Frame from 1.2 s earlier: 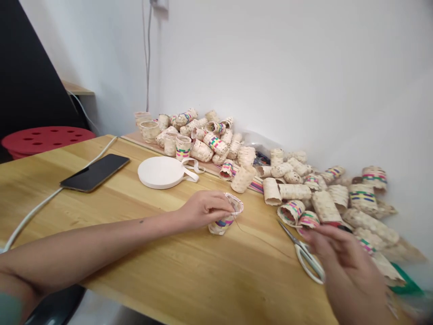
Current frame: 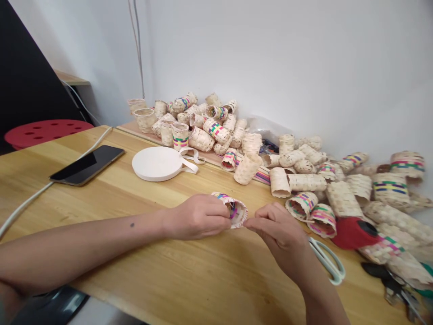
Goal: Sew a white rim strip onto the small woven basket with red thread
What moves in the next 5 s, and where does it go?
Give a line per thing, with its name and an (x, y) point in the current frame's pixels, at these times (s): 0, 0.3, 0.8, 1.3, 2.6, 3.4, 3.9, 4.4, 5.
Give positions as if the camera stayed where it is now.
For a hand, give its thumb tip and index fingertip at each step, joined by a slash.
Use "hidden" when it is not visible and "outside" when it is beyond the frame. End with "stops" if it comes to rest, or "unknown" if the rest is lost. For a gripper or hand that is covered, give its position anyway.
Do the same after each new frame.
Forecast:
small woven basket with colored band and white rim: (230, 211) (230, 212) (231, 213) (223, 234) (217, 200) (218, 198) (226, 218) stops
left hand: (228, 225)/(228, 228) (228, 226)/(228, 231) (229, 227)/(229, 231) (231, 234)/(232, 237) (224, 191)/(223, 195) (223, 195)/(223, 199) (232, 221)/(243, 199) (221, 201)/(231, 205) (221, 211)/(238, 214)
right hand: (253, 223)/(243, 225) (251, 222)/(241, 226) (250, 223)/(239, 227) (246, 223)/(242, 235) (235, 239)/(224, 245) unknown

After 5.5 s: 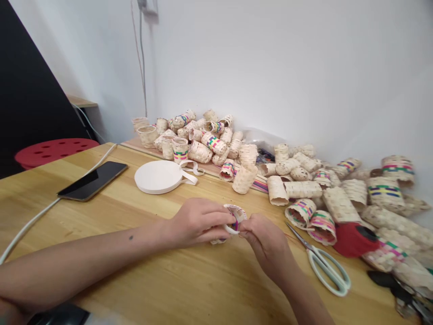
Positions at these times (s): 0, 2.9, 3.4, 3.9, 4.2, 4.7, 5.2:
small woven basket with colored band and white rim: (230, 223) (215, 290) (210, 296) (208, 296) (210, 290) (211, 283) (217, 263)
white-handled scissors: (316, 256) (305, 277) (304, 271) (291, 270) (288, 265) (285, 262) (296, 261)
left hand: (230, 236)/(235, 224) (216, 304)/(244, 200) (212, 303)/(247, 205) (211, 306)/(247, 207) (211, 300)/(245, 205) (210, 299)/(244, 204) (219, 277)/(240, 199)
right hand: (242, 231)/(240, 236) (324, 301)/(295, 254) (335, 287)/(290, 252) (325, 272)/(280, 252) (311, 265)/(278, 249) (304, 259)/(277, 244) (314, 264)/(291, 242)

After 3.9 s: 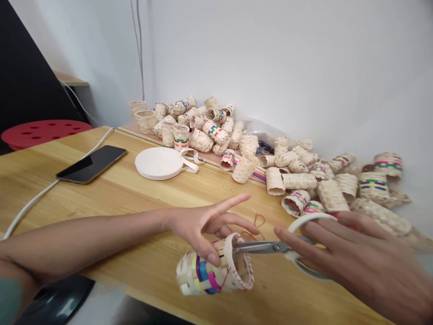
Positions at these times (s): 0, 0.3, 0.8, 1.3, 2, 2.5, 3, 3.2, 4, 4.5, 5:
small woven basket with colored band and white rim: (214, 267) (216, 263) (217, 257) (221, 241) (218, 250) (230, 217) (231, 213) (228, 211) (222, 222) (231, 210) (233, 212)
white-handled scissors: (289, 247) (286, 243) (283, 240) (293, 239) (280, 231) (318, 255) (363, 283) stops
left hand: (219, 275)/(250, 193) (218, 270)/(248, 191) (216, 269)/(247, 190) (223, 253)/(242, 186) (218, 263)/(244, 189) (230, 234)/(239, 179) (230, 236)/(244, 200) (232, 231)/(239, 194) (228, 214)/(228, 218) (233, 225)/(231, 225) (232, 219)/(229, 224)
right hand: (320, 249)/(280, 233) (308, 243)/(277, 230) (302, 238)/(276, 227) (308, 244)/(288, 226) (298, 229)/(271, 221) unknown

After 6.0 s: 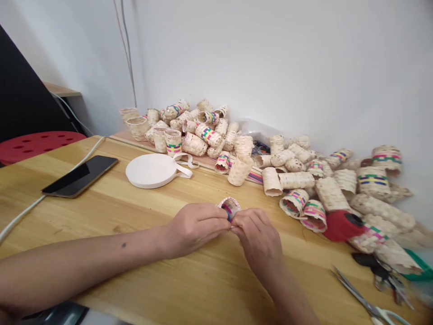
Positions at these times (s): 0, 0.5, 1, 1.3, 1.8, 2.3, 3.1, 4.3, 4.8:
small woven basket with colored band and white rim: (229, 211) (222, 211) (225, 213) (230, 207) (222, 219) (222, 218) (217, 216) stops
red thread with needle: (248, 244) (248, 244) (248, 244) (248, 244) (248, 244) (248, 244) (251, 237) (254, 207) (254, 206)
left hand: (227, 231)/(231, 228) (224, 215)/(224, 217) (224, 221)/(227, 222) (224, 225)/(233, 224) (225, 219)/(225, 223) (224, 217)/(225, 220) (222, 207)/(222, 211) (216, 206)/(219, 211) (216, 211)/(221, 215)
right hand: (232, 226)/(231, 227) (247, 219)/(239, 211) (236, 222)/(230, 220) (237, 220)/(232, 221) (243, 221)/(235, 216) (257, 211)/(251, 203) (259, 208)/(258, 215) (232, 215)/(225, 215) (242, 214)/(236, 216)

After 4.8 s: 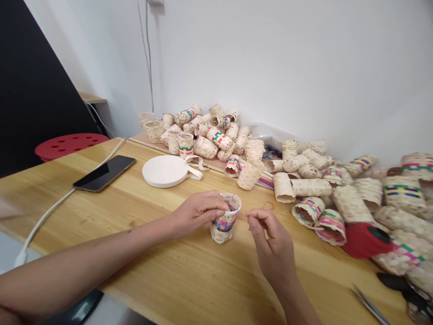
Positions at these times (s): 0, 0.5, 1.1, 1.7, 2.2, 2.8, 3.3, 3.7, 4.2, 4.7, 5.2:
red thread with needle: (266, 209) (266, 207) (266, 207) (257, 218) hidden hidden hidden hidden (244, 220) hidden hidden
left hand: (226, 213)/(231, 217) (228, 217)/(234, 220) (230, 216)/(232, 219) (231, 221)/(233, 225) (228, 228)/(231, 230) (228, 229)/(230, 233) (227, 231)/(230, 234) (227, 226)/(229, 228) (227, 228)/(227, 231) (226, 229)/(228, 233) (226, 224)/(227, 225)
right hand: (252, 218)/(246, 220) (242, 222)/(237, 220) (243, 220)/(237, 219) (260, 217)/(251, 215) (248, 217)/(241, 225) (242, 217)/(237, 230) (232, 216)/(236, 230) (231, 217)/(231, 225) (238, 210)/(238, 221) (234, 213)/(236, 225) (232, 213)/(230, 222)

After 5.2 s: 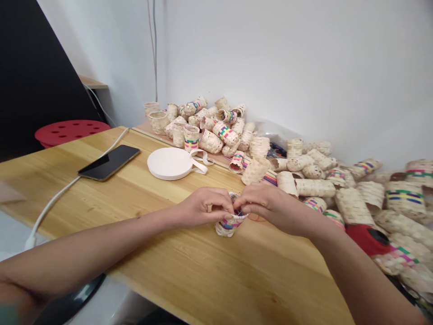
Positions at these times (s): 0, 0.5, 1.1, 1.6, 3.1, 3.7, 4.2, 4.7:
small woven basket with colored band and white rim: (231, 217) (228, 213) (222, 200) (226, 214) (207, 174) (209, 181) (228, 212) (226, 209)
red thread with needle: hidden hidden (252, 202) hidden hidden hidden (253, 231) hidden
left hand: (234, 219)/(235, 221) (232, 206)/(230, 209) (226, 194)/(225, 199) (228, 199)/(226, 203) (209, 169)/(210, 174) (212, 176)/(213, 180) (229, 218)/(231, 220) (229, 215)/(230, 218)
right hand: (240, 209)/(239, 218) (237, 204)/(230, 205) (238, 234)/(231, 243) (242, 202)/(238, 198) unknown

